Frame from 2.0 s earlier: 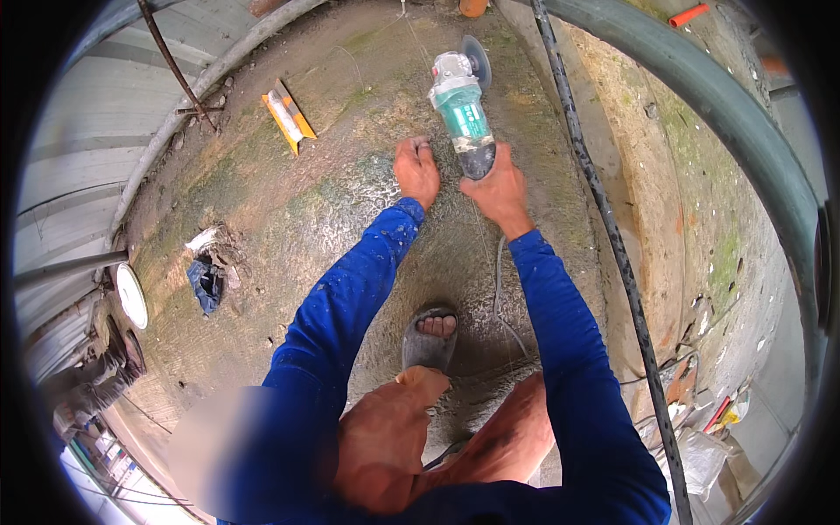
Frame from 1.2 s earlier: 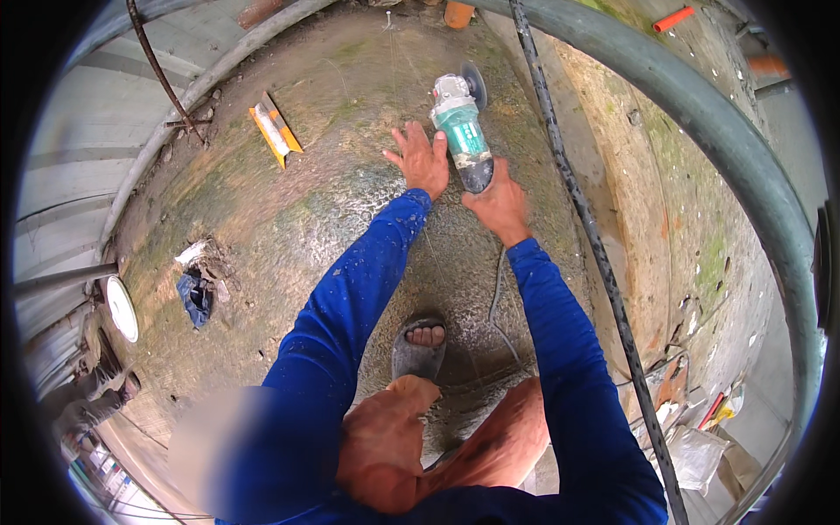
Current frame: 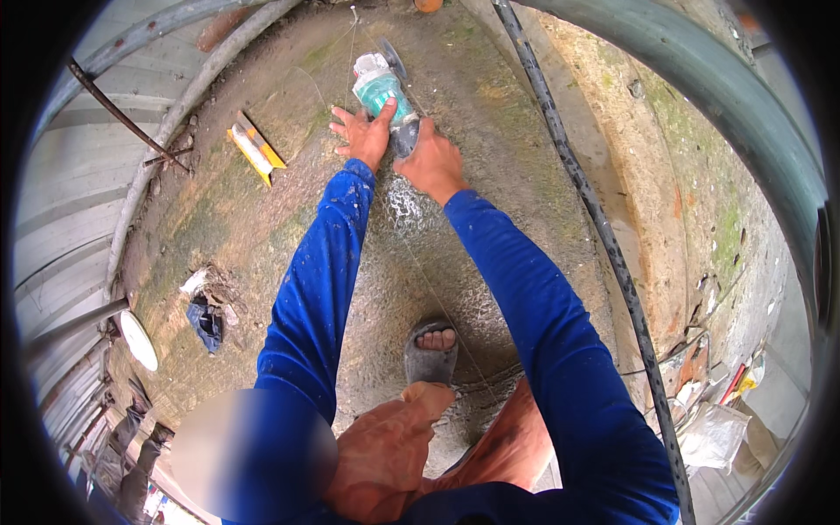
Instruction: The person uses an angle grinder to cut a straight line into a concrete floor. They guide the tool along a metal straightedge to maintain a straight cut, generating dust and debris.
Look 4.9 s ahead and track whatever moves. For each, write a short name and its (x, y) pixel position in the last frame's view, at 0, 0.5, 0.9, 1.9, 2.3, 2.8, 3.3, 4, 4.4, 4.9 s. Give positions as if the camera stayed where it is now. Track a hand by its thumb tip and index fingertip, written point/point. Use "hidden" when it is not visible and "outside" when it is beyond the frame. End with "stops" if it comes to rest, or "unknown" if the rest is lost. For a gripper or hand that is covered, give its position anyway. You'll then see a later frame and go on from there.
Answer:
right hand: (401, 164)/(425, 131) (393, 160)/(419, 126) (392, 161)/(418, 127) (392, 165)/(419, 129) (393, 164)/(419, 126) (393, 163)/(421, 124) (394, 164)/(422, 126) (398, 169)/(426, 132) (401, 171)/(429, 134) (407, 181)/(433, 140)

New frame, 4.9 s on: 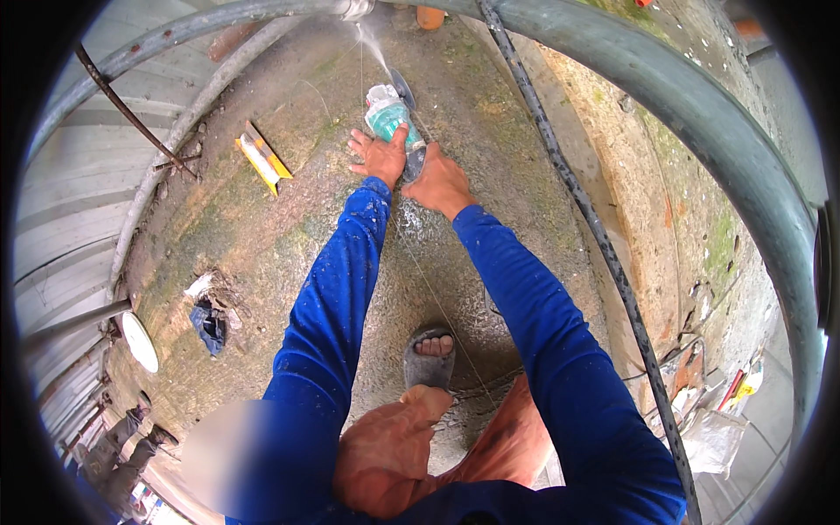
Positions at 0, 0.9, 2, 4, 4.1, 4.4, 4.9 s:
teal angle grinder: (392, 122) (396, 130) (405, 140) (416, 167) (418, 164) (417, 164) (424, 173)
left hand: (406, 122)/(377, 137) (412, 133)/(372, 144) (418, 141)/(386, 153) (430, 169)/(399, 180) stops
right hand: (408, 193)/(434, 154) (413, 202)/(438, 167) (422, 213)/(445, 174) (436, 242)/(459, 205) (437, 238)/(460, 202) (437, 237)/(461, 201) (443, 247)/(465, 211)

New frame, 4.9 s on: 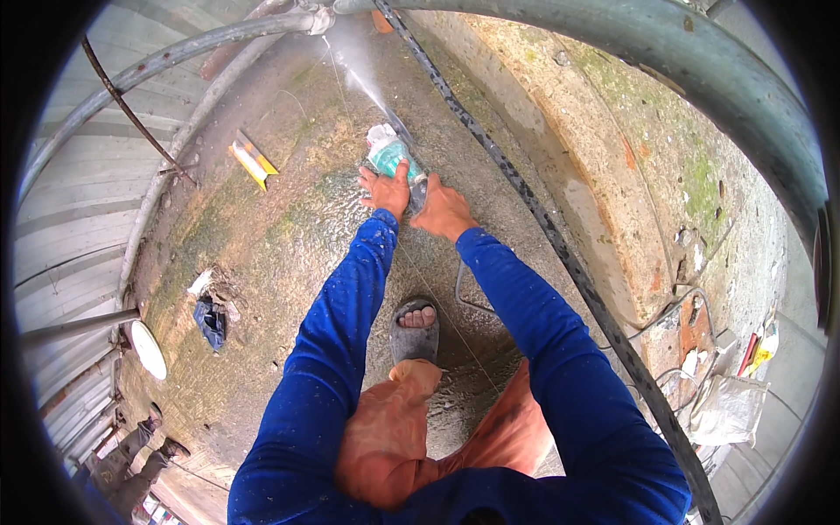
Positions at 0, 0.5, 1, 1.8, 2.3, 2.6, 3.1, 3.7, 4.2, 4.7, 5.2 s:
teal angle grinder: (392, 157) (395, 159) (400, 166) (404, 171) (408, 175) (407, 174) (412, 180) (413, 184) (416, 186) stops
right hand: (417, 223)/(435, 189) (417, 224)/(436, 190) (422, 231)/(441, 198) (425, 236)/(446, 201) (428, 244)/(448, 209) (429, 244)/(449, 208) (432, 249)/(452, 213) (435, 250)/(453, 216) (439, 255)/(457, 220) stops

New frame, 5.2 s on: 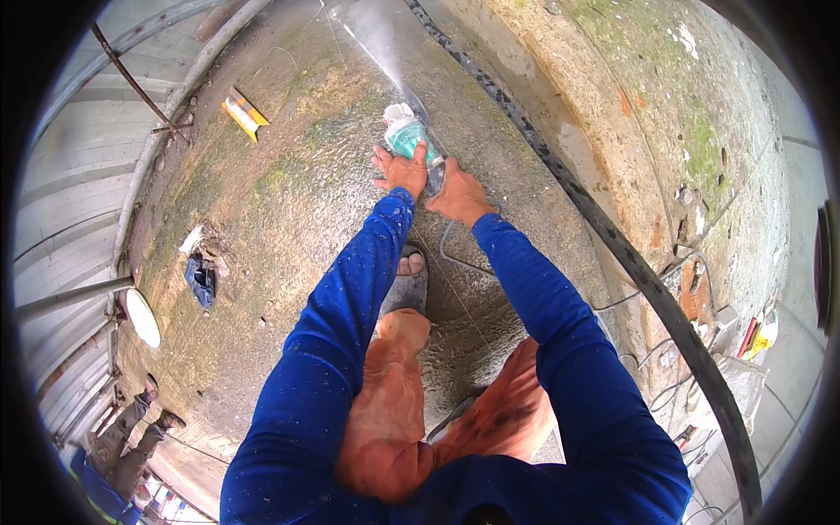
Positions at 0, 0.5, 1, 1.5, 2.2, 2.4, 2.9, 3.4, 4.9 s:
teal angle grinder: (411, 139) (413, 144) (414, 146) (420, 153) (420, 153) (421, 152) (428, 163) (427, 162) (439, 179)
right hand: (432, 205)/(451, 171) (436, 211)/(454, 176) (437, 212)/(456, 176) (442, 220)/(461, 185) (440, 220)/(461, 184) (442, 220)/(463, 184) (449, 231)/(468, 197) (449, 230)/(467, 197) (459, 249)/(481, 210)

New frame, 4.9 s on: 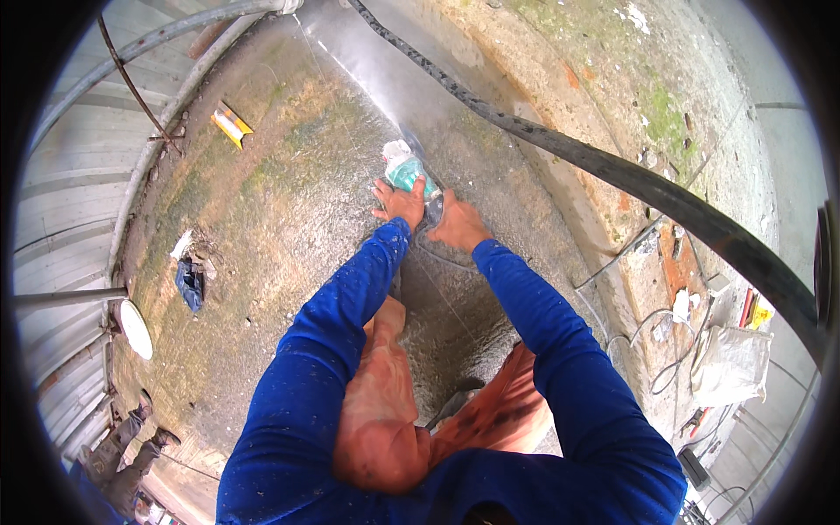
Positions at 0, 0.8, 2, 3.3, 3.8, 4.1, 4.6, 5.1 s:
teal angle grinder: (409, 173) (412, 177) (422, 189) (434, 189) (502, 210) (540, 261) (587, 324) (640, 380)
left hand: (424, 178)/(396, 192) (426, 181)/(401, 195) (436, 193)/(407, 204) (450, 192)/(419, 190) (453, 207)/(443, 203) (463, 246)/(436, 225) (447, 266)/(437, 248) (517, 287)/(518, 269)
right hand: (431, 236)/(451, 198) (435, 239)/(453, 203) (446, 250)/(462, 215) (453, 253)/(471, 215) (509, 271)/(526, 241) (534, 322)/(555, 291) (564, 386)/(592, 346) (590, 425)/(624, 399)

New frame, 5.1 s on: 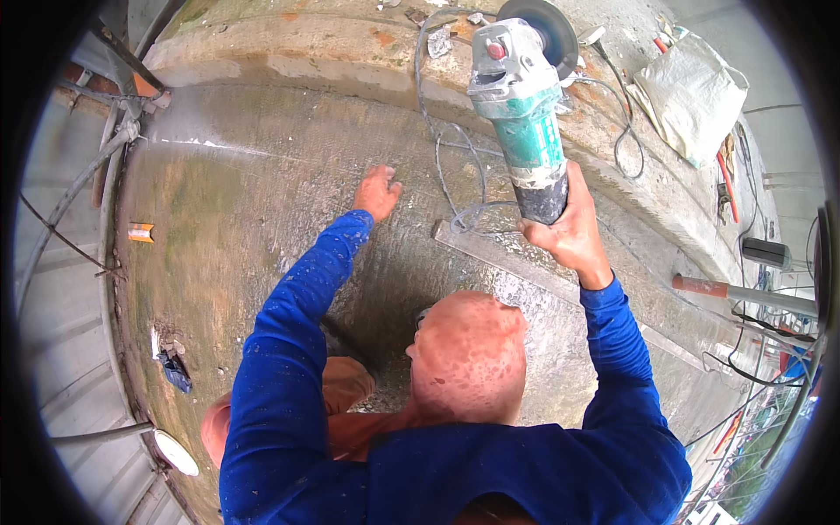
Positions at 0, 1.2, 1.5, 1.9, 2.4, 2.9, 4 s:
teal angle grinder: (526, 125) (734, 206) (653, 132) (450, 143) (355, 142) (294, 168) (274, 178)
gray power cord: (462, 220) (567, 230) (548, 303) (464, 247) stops
left hand: (399, 186)/(390, 173) (571, 243)/(562, 242) (545, 345)/(535, 344) (382, 194)/(380, 195) (342, 173)/(320, 189) (297, 185)/(304, 191) (290, 174)/(279, 198)
right hand: (527, 224)/(543, 166) (654, 305)/(695, 248) (614, 251)/(639, 190) (481, 212)/(479, 166) (398, 191)/(391, 156) (333, 199)/(331, 168) (312, 205)/(312, 175)

